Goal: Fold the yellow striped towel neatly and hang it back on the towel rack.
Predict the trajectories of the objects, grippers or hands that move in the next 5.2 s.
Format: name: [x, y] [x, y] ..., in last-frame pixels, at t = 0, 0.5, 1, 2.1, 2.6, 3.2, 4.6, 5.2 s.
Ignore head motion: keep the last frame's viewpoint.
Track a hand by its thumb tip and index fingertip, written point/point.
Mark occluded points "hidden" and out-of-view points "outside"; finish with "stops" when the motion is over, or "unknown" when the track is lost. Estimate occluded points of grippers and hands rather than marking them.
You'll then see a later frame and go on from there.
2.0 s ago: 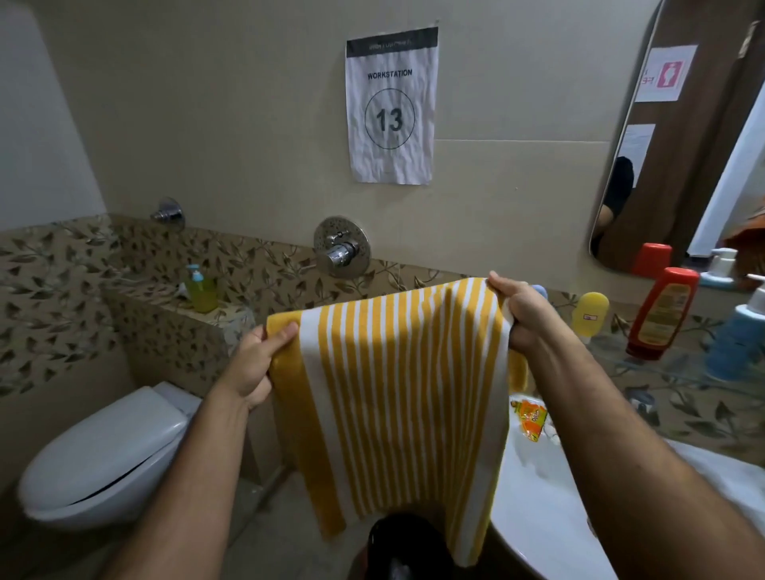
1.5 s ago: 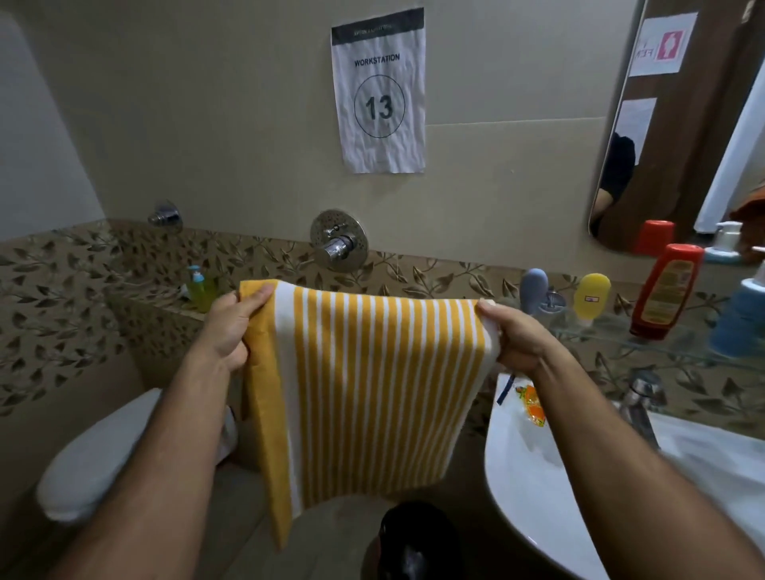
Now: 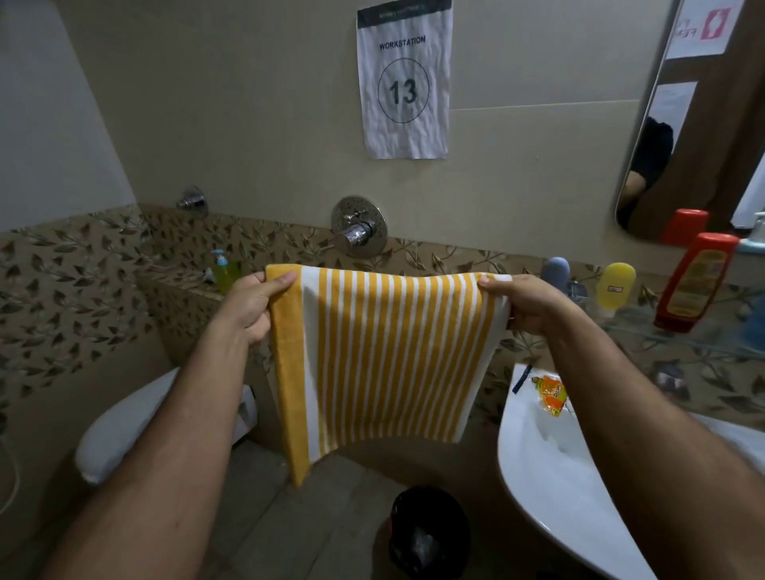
yellow striped towel: [380, 359] [384, 349] [393, 334] [399, 333] [404, 333] [409, 340] [451, 375] [444, 336]
left hand: [297, 276]/[296, 274] [282, 277]/[272, 283] [283, 265]/[274, 267] [286, 255]/[273, 247] [280, 263]/[262, 244] [289, 264]/[269, 239] [350, 376]/[365, 361] [346, 268]/[359, 288]
right hand: [475, 282]/[485, 287] [482, 259]/[489, 269] [490, 245]/[495, 248] [509, 246]/[520, 227] [515, 234]/[523, 224] [517, 242]/[516, 210] [502, 245]/[494, 225] [548, 229]/[520, 255]

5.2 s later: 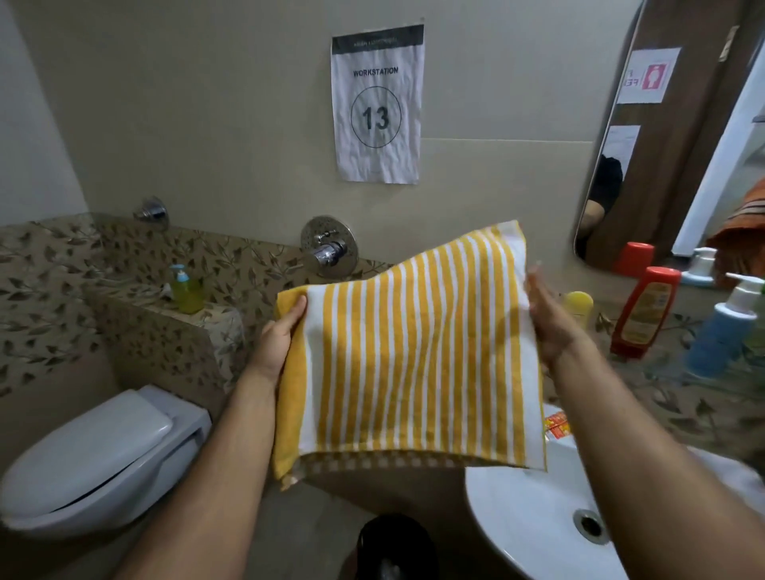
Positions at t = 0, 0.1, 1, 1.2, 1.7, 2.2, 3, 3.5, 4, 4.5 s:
yellow striped towel: [412, 365] [400, 396] [380, 376] [388, 383] [385, 389] [384, 354] [408, 344] [398, 381] [416, 401] [411, 433]
left hand: [313, 294]/[326, 313] [317, 307]/[328, 320] [271, 320]/[282, 331] [286, 361]/[302, 363] [297, 362]/[293, 358] [277, 322]/[270, 321] [287, 304]/[286, 309] [321, 368]/[296, 364] [468, 417]/[418, 330] [392, 344]/[412, 350]
right hand: [514, 261]/[487, 285] [473, 335]/[464, 348] [474, 313]/[467, 314] [465, 305]/[458, 310] [472, 345]/[468, 331] [488, 308]/[491, 303] [495, 280]/[483, 293] [436, 312]/[437, 308] [419, 337]/[423, 338] [408, 323]/[400, 333]

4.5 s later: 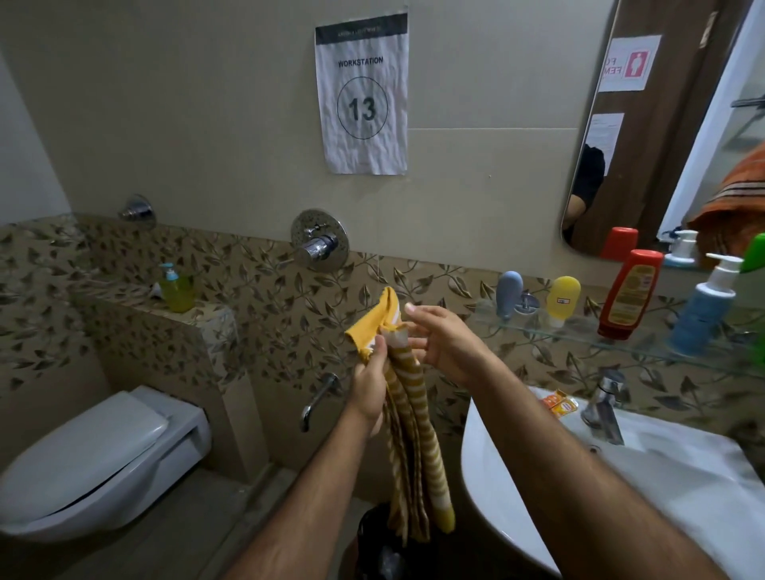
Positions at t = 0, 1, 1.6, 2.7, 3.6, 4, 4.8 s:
yellow striped towel: [406, 419] [394, 421] [404, 375] [620, 348] outside outside hidden
left hand: [385, 332]/[405, 337] [377, 314]/[408, 333] [366, 298]/[399, 301] [606, 267]/[583, 268] outside outside unknown
right hand: [399, 311]/[392, 321] [380, 342]/[364, 346] [435, 324]/[458, 291] [675, 307]/[660, 287] outside unknown

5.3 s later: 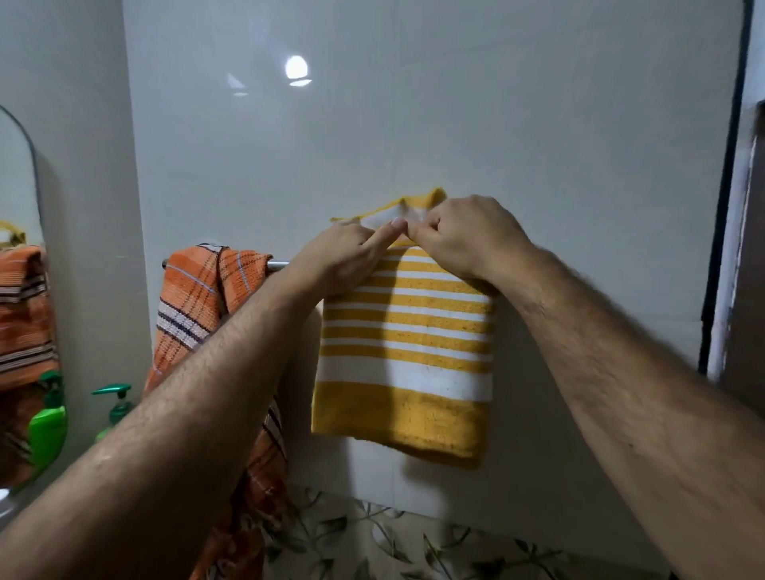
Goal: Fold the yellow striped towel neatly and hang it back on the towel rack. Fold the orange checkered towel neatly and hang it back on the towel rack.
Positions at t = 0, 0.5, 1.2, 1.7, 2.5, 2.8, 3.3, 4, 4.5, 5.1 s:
yellow striped towel: [404, 335] [403, 346] [414, 347] [432, 343] [439, 340] [439, 340] [439, 340] [439, 340] [439, 340] hidden
orange checkered towel: [213, 347] [213, 347] [213, 347] [213, 347] [213, 347] [231, 415] [266, 467] outside hidden hidden
left hand: [402, 217]/[384, 262] [405, 196]/[399, 272] [335, 255]/[320, 274] [390, 269]/[392, 289] [268, 290]/[241, 283] [227, 316]/[205, 310] [265, 365]/[271, 357] [149, 504]/[182, 492] unknown
right hand: [405, 213]/[438, 251] [389, 266]/[412, 291] [447, 279]/[481, 256] [461, 288]/[466, 293] [333, 280]/[338, 269] [255, 304]/[267, 283] [235, 284]/[270, 299] outside/[147, 568] unknown

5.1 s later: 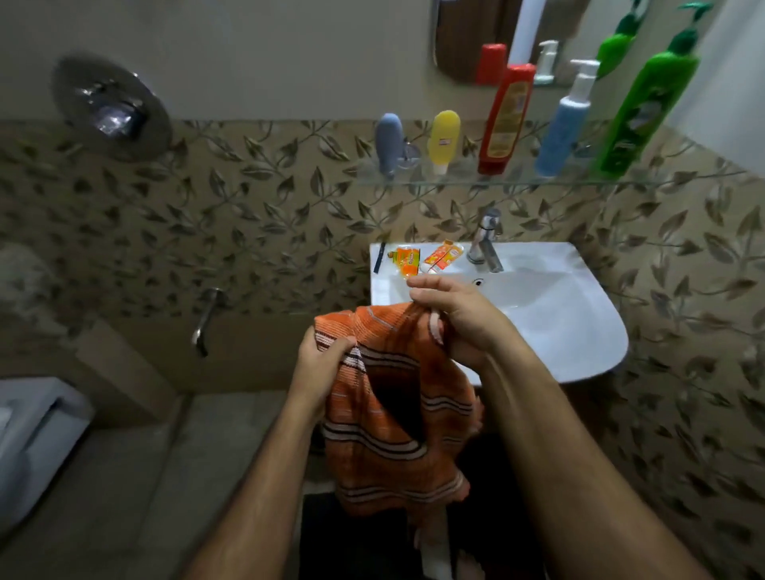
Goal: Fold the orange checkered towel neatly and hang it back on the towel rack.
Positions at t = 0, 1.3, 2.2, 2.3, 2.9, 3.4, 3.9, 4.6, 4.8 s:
orange checkered towel: [394, 407] [329, 447] [318, 438] [317, 438] [312, 439] [263, 472] [232, 466] [293, 433] [282, 453]
left hand: [352, 338]/[346, 326] [277, 351]/[270, 347] [167, 377]/[180, 373] [215, 386]/[194, 382] [110, 404]/[122, 423] [189, 285]/[206, 311] outside [206, 352]/[173, 288] [210, 345]/[217, 354]
right hand: [409, 297]/[407, 287] [324, 331]/[345, 335] [294, 307]/[293, 326] [288, 313]/[294, 334] [306, 319]/[322, 331] [243, 366]/[246, 383] [299, 401]/[315, 400] [219, 343]/[220, 353] [226, 356]/[241, 360]

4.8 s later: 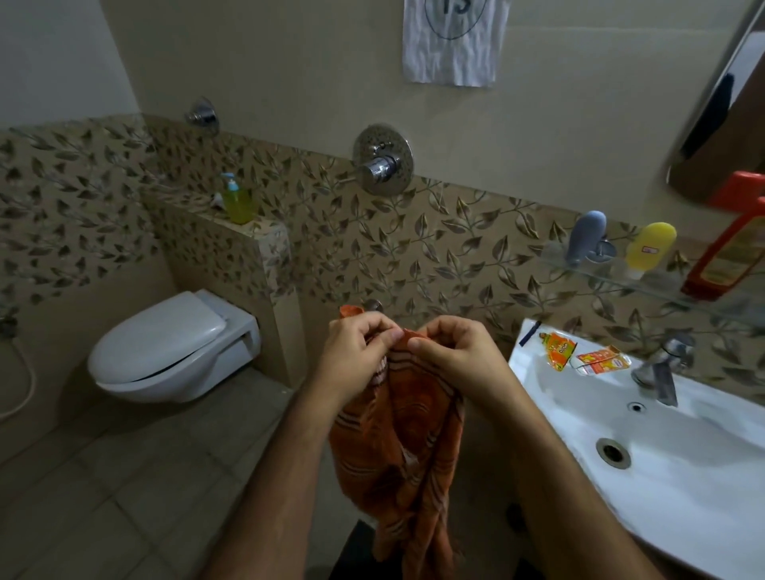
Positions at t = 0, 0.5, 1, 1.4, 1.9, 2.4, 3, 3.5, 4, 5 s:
orange checkered towel: [400, 437] [395, 430] [427, 469] [476, 481] [525, 505] [591, 520] outside [601, 548] [601, 545] [616, 527]
left hand: [398, 328]/[399, 337] [349, 299]/[351, 298] [422, 362]/[432, 348] [482, 375]/[495, 371] [523, 410]/[521, 412] [506, 422]/[498, 420] [559, 474]/[569, 473] [522, 444]/[525, 436] [579, 450]/[583, 453] [524, 404]/[534, 412]
right hand: [407, 340]/[413, 348] [452, 322]/[453, 342] [420, 349]/[426, 361] [481, 364]/[493, 377] [517, 403]/[534, 412] [632, 438]/[629, 446] [569, 455]/[575, 475] [621, 465]/[636, 481] [584, 451]/[595, 464] [637, 450]/[656, 469]

